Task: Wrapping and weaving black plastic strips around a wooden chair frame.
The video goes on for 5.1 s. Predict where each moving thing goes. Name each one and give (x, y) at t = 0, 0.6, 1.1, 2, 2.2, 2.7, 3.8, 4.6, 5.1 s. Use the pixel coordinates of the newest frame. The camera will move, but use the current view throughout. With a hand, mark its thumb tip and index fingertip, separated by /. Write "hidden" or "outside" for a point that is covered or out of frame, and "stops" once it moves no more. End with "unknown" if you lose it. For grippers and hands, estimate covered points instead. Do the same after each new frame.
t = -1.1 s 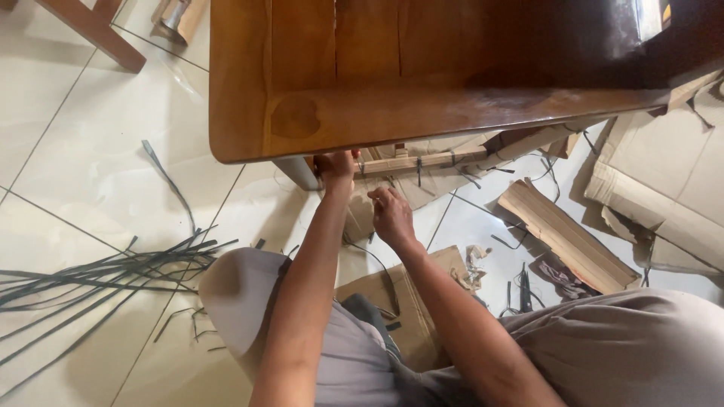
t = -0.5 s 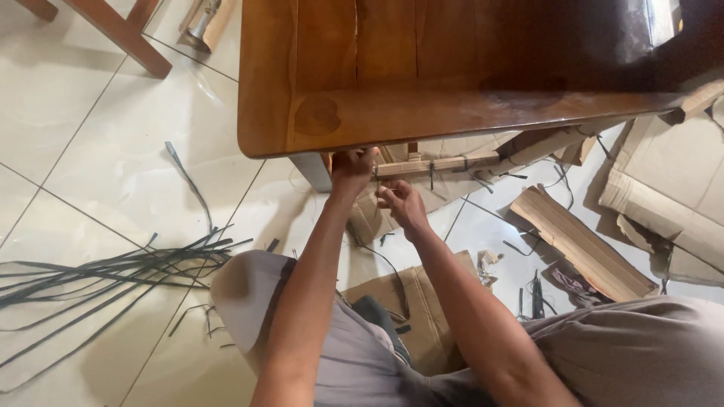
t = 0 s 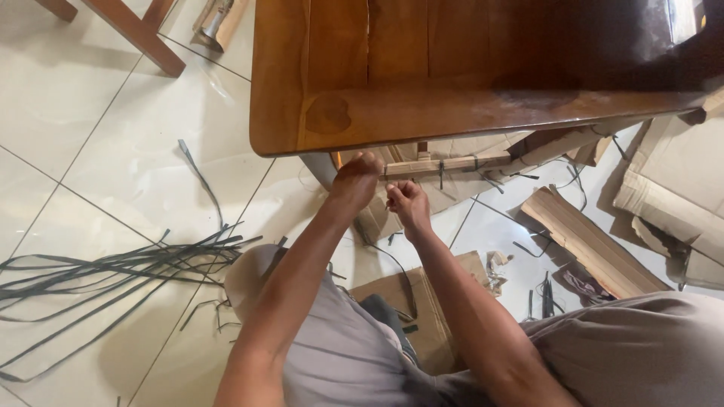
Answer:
short black plastic strip: (386, 177) (384, 176) (382, 167) (387, 165) (388, 166) (385, 166) (387, 174) (392, 177) (409, 206)
left hand: (370, 175)/(376, 172) (375, 167)/(378, 164) (378, 178)/(377, 176) (383, 174)/(385, 172) (382, 175)/(383, 172) (382, 174)/(385, 172) (376, 174)/(377, 173) (374, 168)/(379, 164) (391, 156)/(394, 143)
right hand: (388, 187)/(390, 191) (389, 194)/(388, 197) (385, 177)/(383, 171) (392, 172)/(394, 171) (393, 173)/(399, 171) (387, 175)/(389, 173) (392, 191)/(393, 192) (402, 211)/(404, 213) (454, 168)/(456, 160)

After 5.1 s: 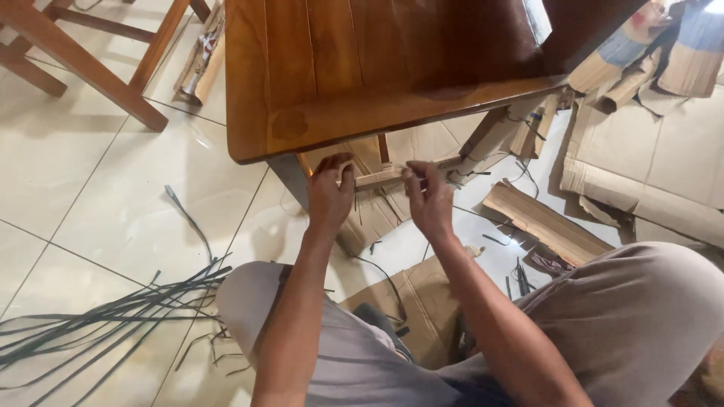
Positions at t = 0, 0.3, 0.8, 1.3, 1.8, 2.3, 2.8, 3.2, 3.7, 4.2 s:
glossy brown wooden chair: (382, 59) (382, 59) (380, 60) (382, 40) (385, 26) (376, 47) (365, 52) (364, 46) (379, 45) (380, 36)
left hand: (350, 170)/(351, 159) (314, 162)/(316, 165) (239, 160)/(254, 138) (251, 134)/(270, 113) (335, 129)/(320, 104) (404, 198)/(364, 158) (385, 220)/(385, 223) (393, 218)/(383, 221) (402, 206)/(378, 190) (391, 212)/(383, 196)
right hand: (406, 173)/(407, 167) (449, 122)/(452, 120) (464, 126)/(511, 101) (471, 90)/(507, 58) (490, 35)/(532, 7) (519, 36)/(547, 1) (470, 164)/(475, 154) (465, 156)/(479, 121) (480, 96)/(510, 65) (509, 94)/(501, 79)

